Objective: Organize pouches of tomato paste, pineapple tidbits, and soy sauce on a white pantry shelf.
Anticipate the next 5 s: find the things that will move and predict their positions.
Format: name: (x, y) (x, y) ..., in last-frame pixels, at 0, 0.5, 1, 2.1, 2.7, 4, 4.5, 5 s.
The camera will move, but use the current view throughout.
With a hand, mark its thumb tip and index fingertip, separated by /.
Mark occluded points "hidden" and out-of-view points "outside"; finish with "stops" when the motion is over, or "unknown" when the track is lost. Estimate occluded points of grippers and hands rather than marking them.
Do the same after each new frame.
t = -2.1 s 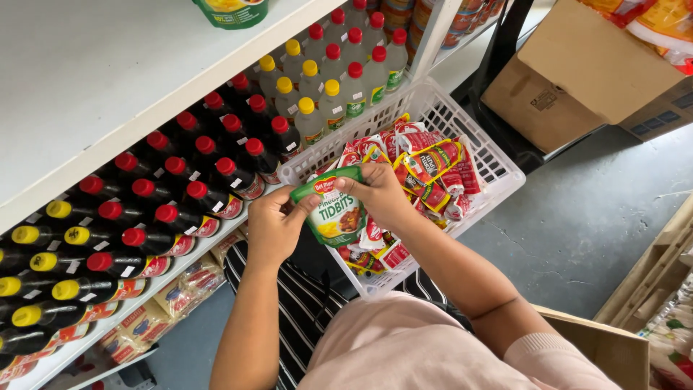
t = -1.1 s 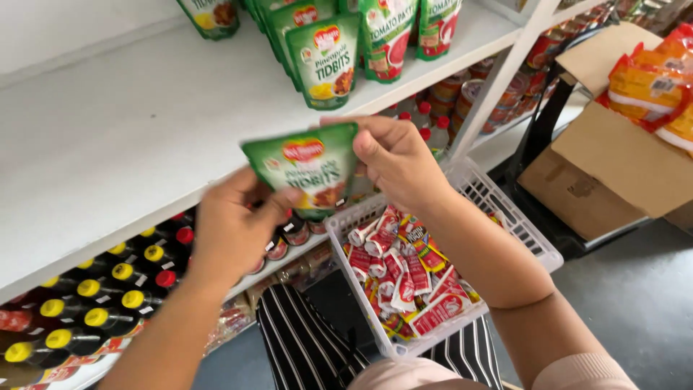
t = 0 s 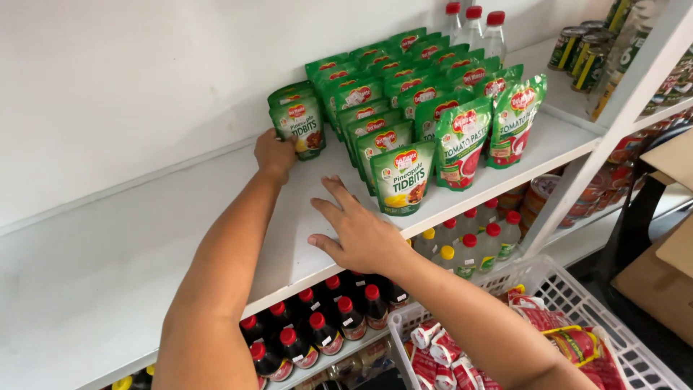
green pineapple tidbits pouch: (300, 128) (305, 124) (309, 147) stops
red and white soy sauce pouch: hidden hidden hidden hidden hidden (440, 338) (418, 335) (396, 320)
left hand: (297, 135)/(292, 133) (297, 133)/(290, 136) (298, 126)/(260, 120) (464, 332)/(456, 307) (443, 323)/(437, 317) (419, 321)/(417, 332) (394, 316)/(388, 321) (384, 321)/(368, 327)
right hand: (313, 242)/(316, 202) (311, 243)/(315, 202) (313, 230)/(320, 192) (483, 321)/(480, 310) (474, 340)/(472, 321) (445, 315)/(434, 324) (433, 311)/(417, 315) (419, 279)/(397, 295)

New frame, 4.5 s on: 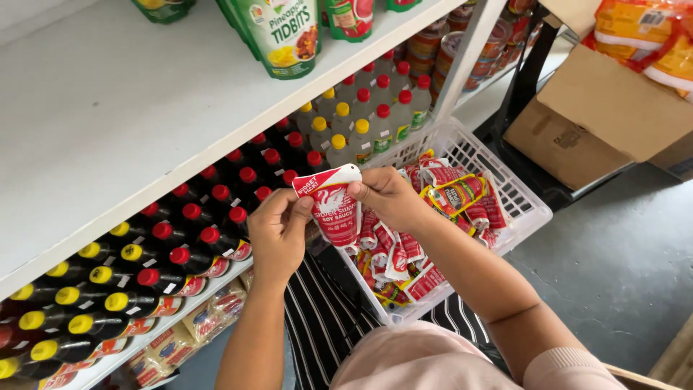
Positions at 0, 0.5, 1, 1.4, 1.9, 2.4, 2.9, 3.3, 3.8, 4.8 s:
red and white soy sauce pouch: (334, 206) (307, 194) (267, 142) outside outside outside outside outside outside outside
left hand: (311, 195)/(306, 202) (300, 200)/(285, 210) (285, 177)/(265, 162) (156, 7)/outside outside outside outside (188, 8)/outside (251, 43)/(245, 45) (358, 196)/(358, 196)
right hand: (350, 184)/(337, 193) (330, 152)/(311, 173) (291, 98)/(269, 114) (210, 69)/(215, 53) (201, 99)/(215, 77) (198, 102)/(214, 75) (198, 102)/(215, 74) (198, 103)/(216, 76) (318, 70)/(309, 61) (400, 190)/(398, 187)

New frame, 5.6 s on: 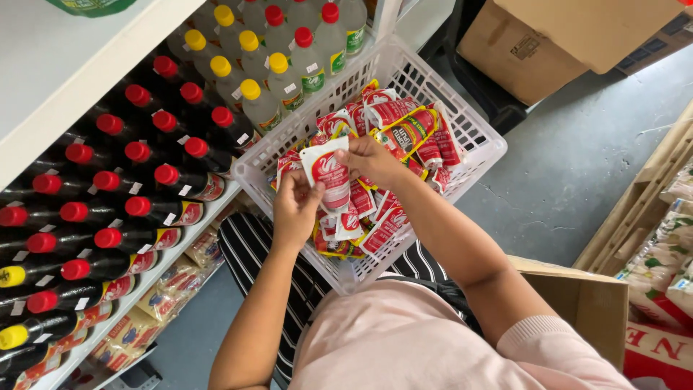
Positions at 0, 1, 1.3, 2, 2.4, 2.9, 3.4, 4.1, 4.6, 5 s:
red and white soy sauce pouch: (329, 175) (300, 188) (294, 190) (267, 166) (56, 68) outside outside outside outside outside
left hand: (322, 183)/(315, 182) (273, 165)/(261, 163) (260, 166)/(262, 183) (276, 205)/(243, 173) (110, 130)/(71, 101) outside outside outside outside (36, 13)/outside
right hand: (337, 152)/(332, 163) (318, 149)/(302, 169) (310, 148)/(290, 177) (288, 125)/(262, 150) outside outside outside outside outside (211, 83)/(196, 72)

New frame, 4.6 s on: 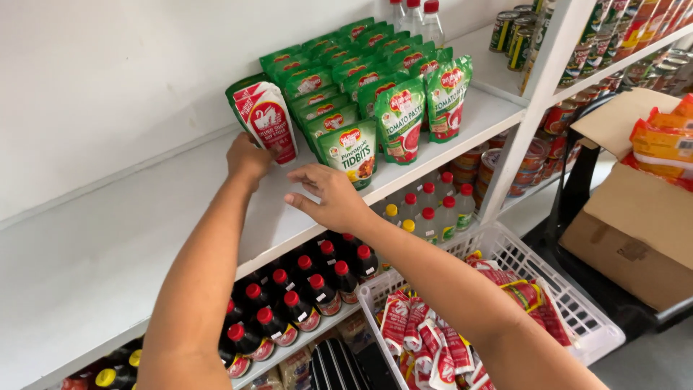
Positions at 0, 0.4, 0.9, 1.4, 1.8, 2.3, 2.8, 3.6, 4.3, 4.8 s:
red and white soy sauce pouch: (270, 125) (281, 163) stops
red and white soy sauce pouch: hidden hidden hidden (401, 297) (415, 298) (416, 311) (412, 313) (423, 293) (421, 281) (408, 289)
left hand: (279, 148)/(263, 141) (335, 202)/(325, 182) (402, 308)/(400, 298) (397, 308)/(391, 297) (417, 301)/(411, 288) (403, 289)/(400, 283) (397, 288)/(396, 291) (406, 322)/(408, 312) (407, 323)/(404, 307) (401, 316)/(388, 293)
right hand: (288, 199)/(291, 177) (371, 232)/(363, 225) (422, 284)/(419, 281) (422, 286)/(423, 281) (437, 273)/(424, 271) (419, 292)/(425, 314) (414, 292)/(421, 312) (432, 258)/(424, 265) (430, 249)/(419, 254) (418, 259)/(405, 269)

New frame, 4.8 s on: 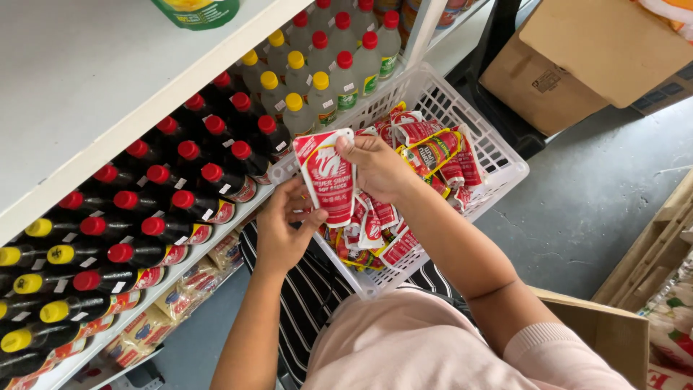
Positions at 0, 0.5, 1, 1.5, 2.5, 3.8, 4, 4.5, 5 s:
red and white soy sauce pouch: (329, 178) (272, 160) outside outside outside stops
red and white soy sauce pouch: hidden hidden hidden hidden hidden (337, 192) (337, 189) (330, 178) (333, 187)
left hand: (323, 209)/(306, 184) (287, 189)/(274, 166) outside outside outside (327, 183)/(324, 181) (328, 182)/(331, 181) (314, 188)/(316, 179) (318, 181)/(316, 176)
right hand: (341, 138)/(325, 152) (295, 169)/(283, 131) (145, 64)/outside (103, 8)/outside (144, 50)/outside (353, 154)/(351, 149) (351, 152)/(353, 148) (347, 152)/(341, 164) (337, 172)/(330, 176)

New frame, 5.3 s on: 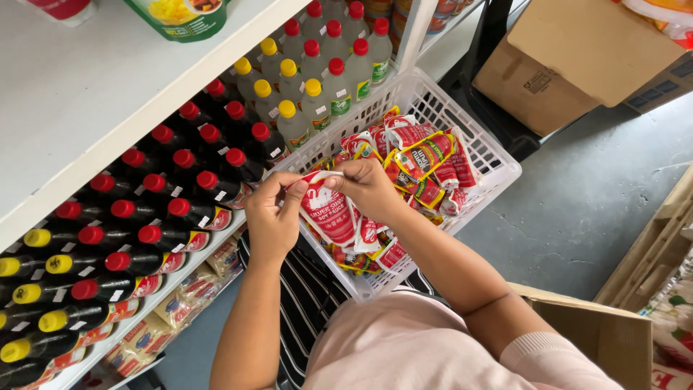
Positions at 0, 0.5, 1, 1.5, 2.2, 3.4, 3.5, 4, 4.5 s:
red and white soy sauce pouch: (329, 208) (335, 157) (326, 156) (299, 176) (102, 74) outside outside outside outside
left hand: (305, 179)/(304, 182) (316, 210)/(304, 203) (321, 204)/(298, 192) (275, 186)/(263, 169) outside/(44, 67) outside outside outside (340, 175)/(336, 163)
right hand: (326, 181)/(324, 186) (351, 128)/(341, 131) (344, 126)/(333, 129) (310, 144)/(294, 151) (190, 52)/(176, 7) (33, 8)/outside (33, 5)/outside (116, 37)/outside (348, 141)/(341, 132)

